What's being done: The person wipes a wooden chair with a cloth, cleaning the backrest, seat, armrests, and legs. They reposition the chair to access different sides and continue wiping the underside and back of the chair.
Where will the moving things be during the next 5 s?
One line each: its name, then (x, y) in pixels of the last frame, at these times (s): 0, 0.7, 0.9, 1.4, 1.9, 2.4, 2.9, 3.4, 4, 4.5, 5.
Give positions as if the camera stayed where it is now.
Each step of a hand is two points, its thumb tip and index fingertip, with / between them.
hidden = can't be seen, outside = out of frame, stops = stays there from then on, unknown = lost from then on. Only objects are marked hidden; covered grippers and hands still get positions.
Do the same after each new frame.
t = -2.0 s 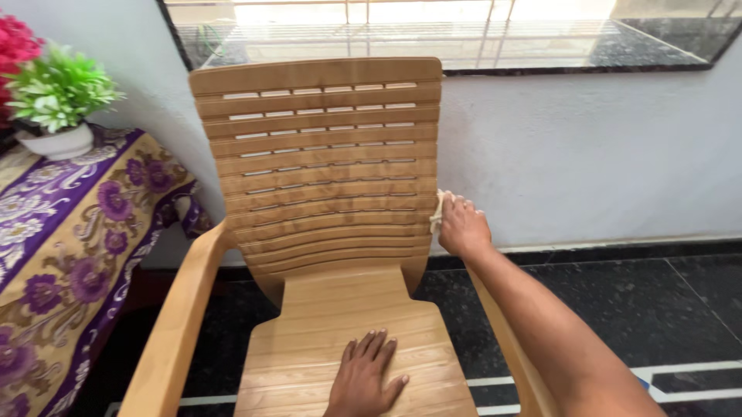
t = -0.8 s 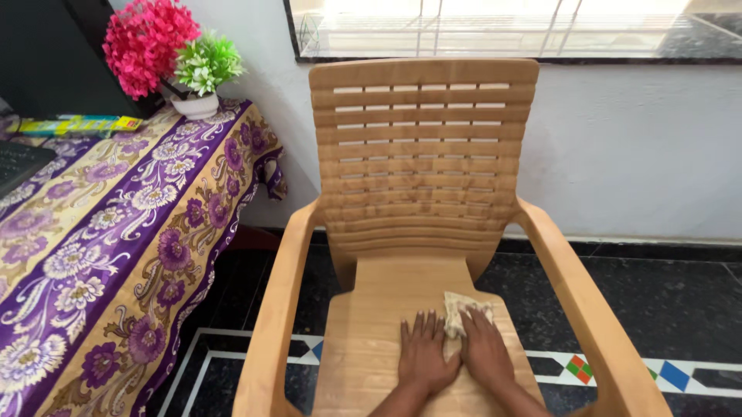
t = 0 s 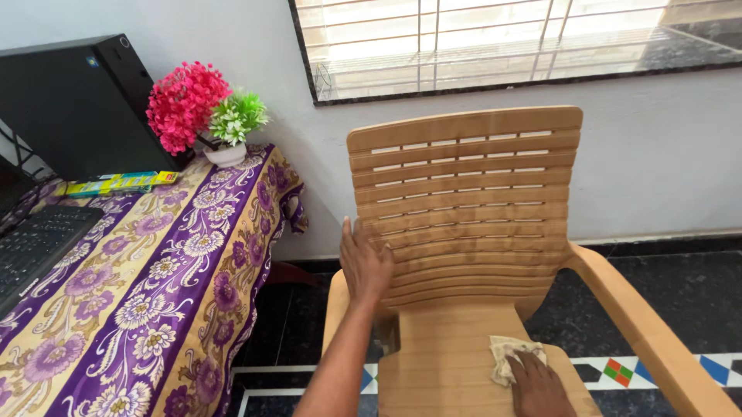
beige cleaning cloth: (514, 358) (502, 367) (493, 352) (364, 152) (548, 142) (432, 138) (548, 152) (392, 160) (458, 181) (611, 199) (485, 284)
left hand: (387, 246)/(361, 220) (391, 252)/(354, 217) (390, 249)/(354, 219) (372, 241)/(357, 219) (388, 236)/(350, 212) (392, 244)/(348, 219) (400, 242)/(355, 217) (391, 239)/(356, 218) (376, 241)/(354, 222) (389, 239)/(355, 219) (441, 259)/(433, 244)
right hand: (514, 384)/(509, 351) (503, 377)/(499, 354) (493, 348)/(494, 328) (366, 179)/(343, 156) (512, 160)/(535, 129) (427, 167)/(424, 133) (510, 178)/(539, 147) (372, 199)/(379, 162) (452, 212)/(446, 180) (602, 205)/(628, 189) (521, 240)/(495, 228)

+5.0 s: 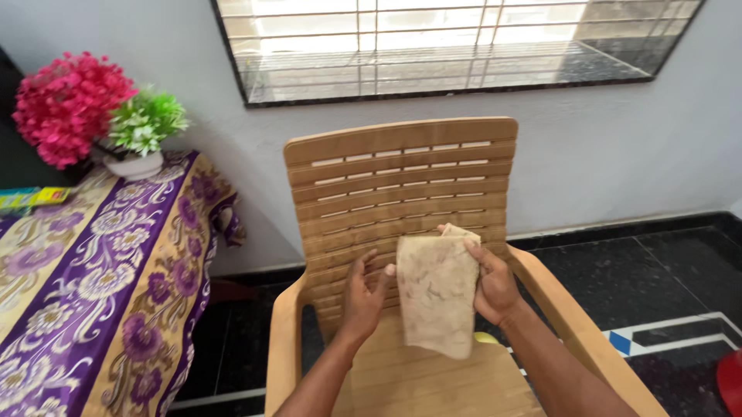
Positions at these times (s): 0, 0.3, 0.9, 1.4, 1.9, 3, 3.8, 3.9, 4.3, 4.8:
beige cleaning cloth: (438, 290) (430, 304) (399, 285) (407, 291) (406, 283) (431, 280) (438, 261) (435, 266) (428, 272) (416, 271)
left hand: (392, 269)/(382, 253) (406, 289)/(401, 269) (355, 260)/(361, 266) (379, 268)/(384, 285) (402, 281)/(402, 263) (411, 300)/(404, 277) (388, 282)/(383, 272) (382, 279)/(385, 281) (365, 266)/(366, 267) (346, 264)/(350, 270)
right hand: (468, 242)/(441, 230) (441, 264)/(417, 250) (440, 266)/(441, 265) (425, 272)/(427, 275) (409, 271)/(402, 283) (435, 235)/(441, 228) (473, 215)/(482, 213) (469, 224)/(479, 220) (475, 236)/(482, 235) (465, 235)/(468, 239)

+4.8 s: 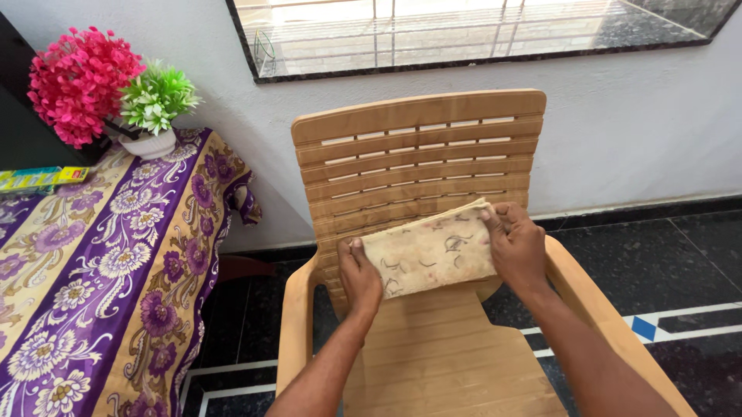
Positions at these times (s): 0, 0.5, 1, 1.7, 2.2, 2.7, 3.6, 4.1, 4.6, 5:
beige cleaning cloth: (429, 250) (433, 275) (402, 261) (323, 183) (365, 306) (344, 181) (347, 173) (483, 133) (309, 136) (502, 107)
left hand: (357, 241)/(361, 246) (393, 249)/(390, 260) (377, 250)/(397, 254) (287, 233)/(301, 217) (287, 231)/(301, 217) (301, 227)/(312, 217) (302, 225)/(307, 218) (318, 219)/(315, 212) (325, 224)/(311, 218) (340, 226)/(312, 209)
right hand: (483, 214)/(486, 218) (455, 247)/(463, 242) (397, 275)/(406, 249) (323, 219)/(311, 200) (371, 283)/(364, 269) (356, 191)/(350, 165) (324, 217)/(311, 182) (465, 146)/(494, 116) (328, 160)/(316, 123) (495, 130)/(516, 96)

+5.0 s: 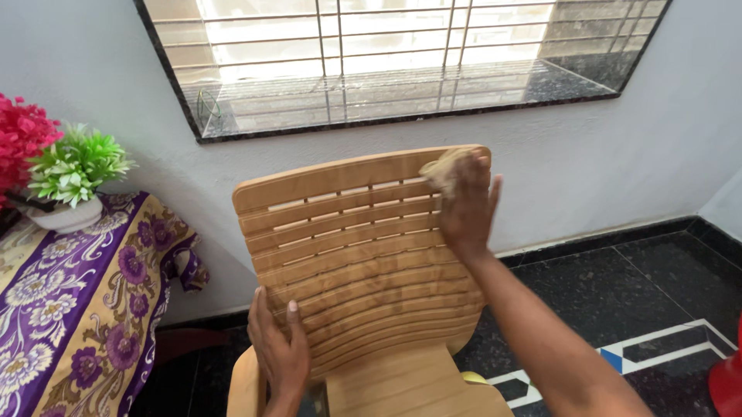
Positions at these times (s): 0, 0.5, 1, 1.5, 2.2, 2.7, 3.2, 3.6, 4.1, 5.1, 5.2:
beige cleaning cloth: (452, 169) (321, 174) (354, 221) (452, 214) (318, 260) (471, 243) (285, 277) (357, 281) (446, 273) (473, 264) (474, 268)
left hand: (293, 305)/(261, 288) (296, 305)/(263, 289) (294, 308)/(262, 289) (292, 306)/(261, 289) (279, 314)/(256, 294) (245, 317)/(253, 295) (233, 320)/(247, 298) (251, 310)/(264, 300) (256, 308)/(270, 296) (257, 307)/(263, 299) (257, 308)/(263, 298)
right hand: (448, 191)/(464, 159) (327, 197)/(328, 163) (364, 237)/(343, 215) (448, 236)/(450, 207) (336, 282)/(308, 253) (469, 266)/(473, 238) (292, 299)/(281, 269) (373, 304)/(352, 274) (434, 294)/(444, 266) (467, 290)/(479, 261) (459, 291)/(479, 265)

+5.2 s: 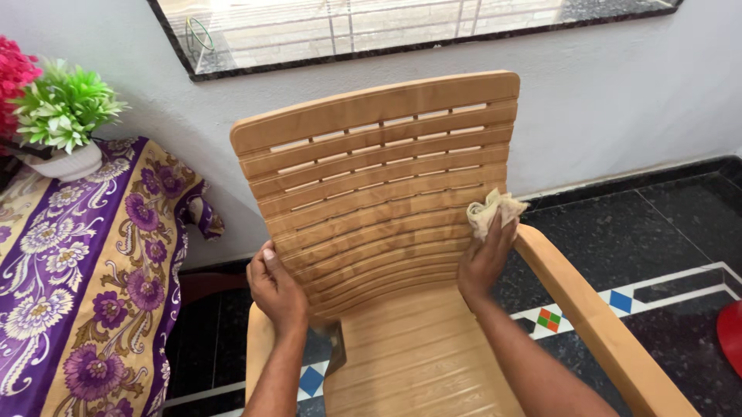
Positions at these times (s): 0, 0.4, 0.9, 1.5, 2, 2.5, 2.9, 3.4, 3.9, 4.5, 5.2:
beige cleaning cloth: (494, 213) (328, 268) (436, 253) (415, 262) (418, 290) (332, 302) (343, 270) (387, 251) (324, 254) (428, 237) (388, 253)
left hand: (268, 251)/(274, 242) (262, 252)/(280, 239) (271, 250)/(281, 242) (307, 253)/(282, 240) (415, 292)/(372, 276) (321, 310)/(308, 305) (376, 272)/(343, 258) (405, 275)/(401, 239) (354, 259)/(331, 230) (451, 246)/(429, 228) (416, 254)/(387, 245)
right hand: (477, 237)/(499, 211) (331, 295)/(325, 262) (446, 269)/(435, 244) (412, 281)/(413, 261) (428, 296)/(417, 299) (499, 257)/(487, 236) (511, 239)/(501, 229) (514, 244)/(519, 216) (508, 237)/(517, 213) (511, 233)/(521, 209) (494, 232)/(502, 209)

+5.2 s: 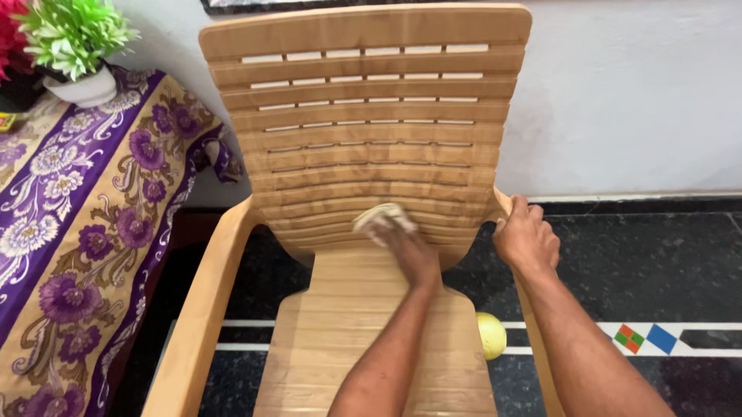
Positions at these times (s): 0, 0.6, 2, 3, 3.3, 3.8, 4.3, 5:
beige cleaning cloth: (385, 221) (312, 230) (478, 239) (532, 219) (505, 248) (431, 254) (414, 251) (383, 233)
left hand: (414, 229)/(385, 213) (330, 228)/(302, 229) (490, 232)/(478, 231) (520, 270)/(530, 224) (483, 283)/(502, 253) (439, 279)/(430, 259) (430, 258)/(409, 244) (405, 242)/(380, 225)
right hand: (501, 222)/(517, 200) (528, 236)/(548, 214) (516, 227)/(539, 208) (564, 216)/(566, 203) (560, 215)/(567, 205) (552, 216)/(561, 205) (508, 229)/(502, 220) (494, 229)/(491, 219)

